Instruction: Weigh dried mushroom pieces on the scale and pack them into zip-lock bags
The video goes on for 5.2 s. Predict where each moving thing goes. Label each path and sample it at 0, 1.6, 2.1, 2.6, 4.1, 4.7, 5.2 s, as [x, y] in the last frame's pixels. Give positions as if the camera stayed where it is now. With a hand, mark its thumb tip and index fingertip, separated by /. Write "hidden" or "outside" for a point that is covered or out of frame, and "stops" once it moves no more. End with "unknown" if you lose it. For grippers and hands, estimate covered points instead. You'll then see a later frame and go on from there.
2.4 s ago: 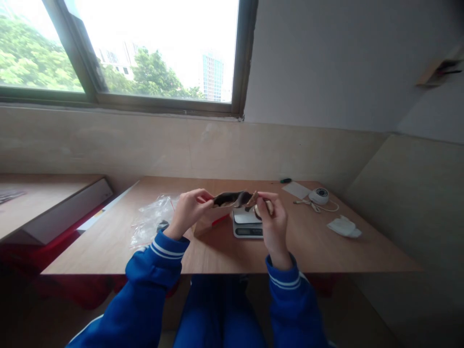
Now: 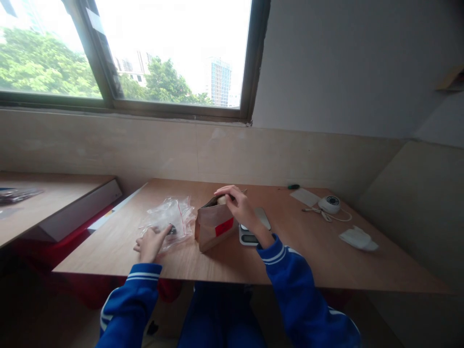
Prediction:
brown kraft paper pouch: [215, 224] [215, 223] [215, 222] [214, 221] [212, 216] [211, 209] [214, 200]
clear zip-lock bag: hidden [175, 179] [160, 238] stops
dark dried mushroom piece: hidden [221, 182] [217, 195] hidden hidden hidden hidden
right hand: [227, 195]/[215, 196] [226, 188]/[226, 187] [222, 192]/[224, 185] [219, 201]/[212, 202] [215, 215]/[221, 202] [214, 208]/[218, 201] [217, 198]/[216, 197]

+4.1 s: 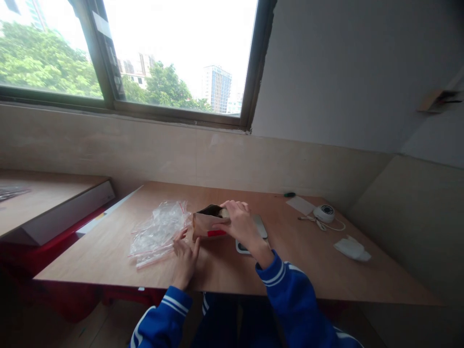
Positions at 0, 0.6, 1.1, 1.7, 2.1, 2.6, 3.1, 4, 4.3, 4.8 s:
brown kraft paper pouch: [211, 222] [210, 215] [212, 206] [213, 205] [214, 205] [214, 205] [214, 205] [215, 204] [220, 206] [221, 205]
right hand: [214, 221]/[220, 209] [213, 214]/[217, 207] [216, 204]/[215, 203] [213, 231]/[210, 226] [271, 239]/[266, 236] [289, 248]/[284, 248] [287, 250]/[282, 249] [288, 249]/[282, 248] [256, 236]/[251, 233] [228, 220]/[223, 214]

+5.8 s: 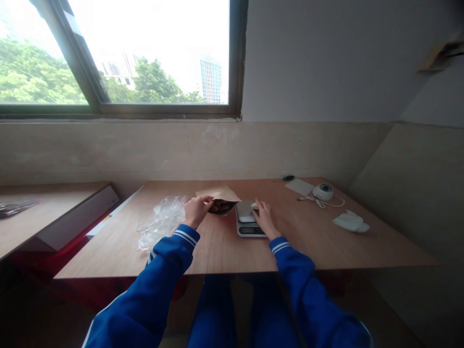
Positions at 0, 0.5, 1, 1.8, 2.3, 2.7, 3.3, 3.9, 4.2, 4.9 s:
dark-rimmed dried mushroom piece: hidden hidden [217, 214] [248, 210] [244, 209] stops
small tan dried mushroom piece: hidden hidden hidden hidden hidden hidden hidden [237, 213] [253, 213] [257, 214]
right hand: [256, 209]/[254, 200] [218, 214]/[211, 210] [216, 221]/[214, 212] [255, 205]/[254, 194] [252, 208]/[250, 201] [215, 219]/[210, 211] [221, 218]/[214, 213] [247, 222]/[242, 216] [259, 220]/[255, 218] [268, 227]/[262, 221]

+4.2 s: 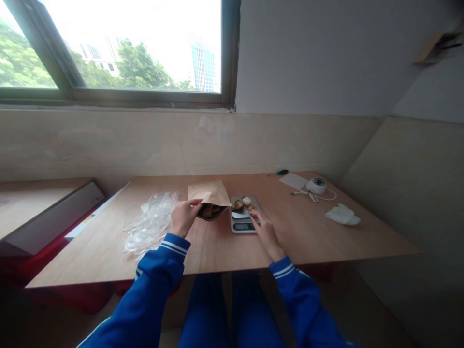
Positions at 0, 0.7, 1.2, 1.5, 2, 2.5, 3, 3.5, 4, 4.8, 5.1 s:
long brown dried mushroom piece: hidden hidden hidden hidden hidden hidden hidden [212, 215] [236, 214] stops
left hand: [201, 203]/[200, 201] [201, 206]/[200, 204] [202, 205]/[200, 203] [202, 205]/[201, 203] [206, 206]/[204, 204] [208, 208]/[206, 206] [204, 206]/[202, 204] [206, 206]/[204, 204] [193, 205]/[192, 201] [192, 207]/[191, 204] [189, 208]/[189, 205]
right hand: [254, 216]/[249, 214] [263, 223]/[257, 216] [256, 222]/[253, 212] [250, 219]/[246, 211] [220, 220]/[215, 214] [221, 218]/[216, 212] [219, 220]/[216, 212] [218, 217]/[215, 215] [238, 217]/[235, 213] [224, 225]/[216, 221] [246, 198]/[242, 198]

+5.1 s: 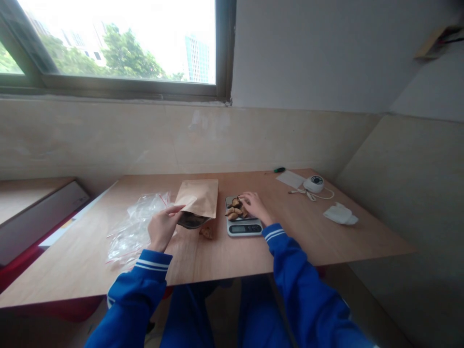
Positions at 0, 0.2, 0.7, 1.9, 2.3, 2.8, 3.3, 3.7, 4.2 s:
pale round dried mushroom: [244, 199] [244, 197] [271, 207] stops
reddish-brown dried mushroom piece: [207, 233] [207, 233] [207, 233] [233, 208] [256, 195] [279, 220] stops
clear zip-lock bag: hidden hidden hidden hidden hidden [133, 224] [133, 229] [224, 212] [220, 233]
left hand: [181, 211]/[180, 207] [181, 211]/[181, 208] [183, 210]/[182, 207] [177, 215]/[178, 211] [182, 218]/[185, 214] [146, 217]/[145, 207] [144, 223]/[141, 227] [210, 236]/[214, 233] [197, 245]/[199, 239]
right hand: [243, 198]/[238, 198] [242, 198]/[239, 197] [268, 206]/[272, 198] [230, 213]/[232, 206] [256, 198]/[260, 195] [281, 224]/[282, 219] [286, 223]/[286, 218] [253, 231]/[249, 224] [226, 243]/[223, 244]

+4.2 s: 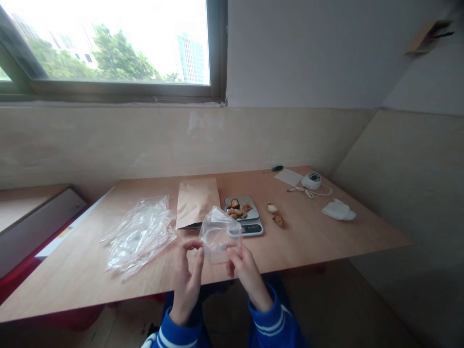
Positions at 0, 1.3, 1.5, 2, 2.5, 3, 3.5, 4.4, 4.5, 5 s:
dark-rimmed dried mushroom piece: [235, 203] [235, 203] [239, 204] [238, 204] [238, 203] [238, 202] [237, 202] [214, 232] [213, 232] [208, 232]
small tan dried mushroom piece: [246, 208] [244, 210] [245, 211] [236, 214] [227, 216] hidden hidden hidden hidden hidden
long brown dried mushroom piece: [235, 213] [235, 213] [235, 213] [235, 213] [233, 212] [231, 212] [238, 206] [215, 234] [214, 234] [207, 234]
clear zip-lock bag: [220, 236] [210, 226] [211, 228] [216, 231] [221, 233] [213, 236] [213, 238] [210, 246] [211, 246] [203, 247]
left hand: [197, 250]/[199, 243] [209, 229]/[207, 227] [209, 229]/[208, 230] [214, 230]/[210, 224] [217, 231]/[214, 227] [205, 235]/[203, 230] [206, 235]/[203, 229] [205, 241]/[203, 234] [206, 242]/[205, 233] [198, 244]/[197, 237]
right hand: [226, 246]/[224, 246] [238, 211]/[239, 208] [240, 210]/[241, 211] [245, 211]/[243, 211] [232, 207]/[232, 206] [228, 217]/[228, 207] [237, 198]/[231, 201] [214, 234]/[212, 236] [211, 238]/[209, 240] [218, 231]/[209, 216]

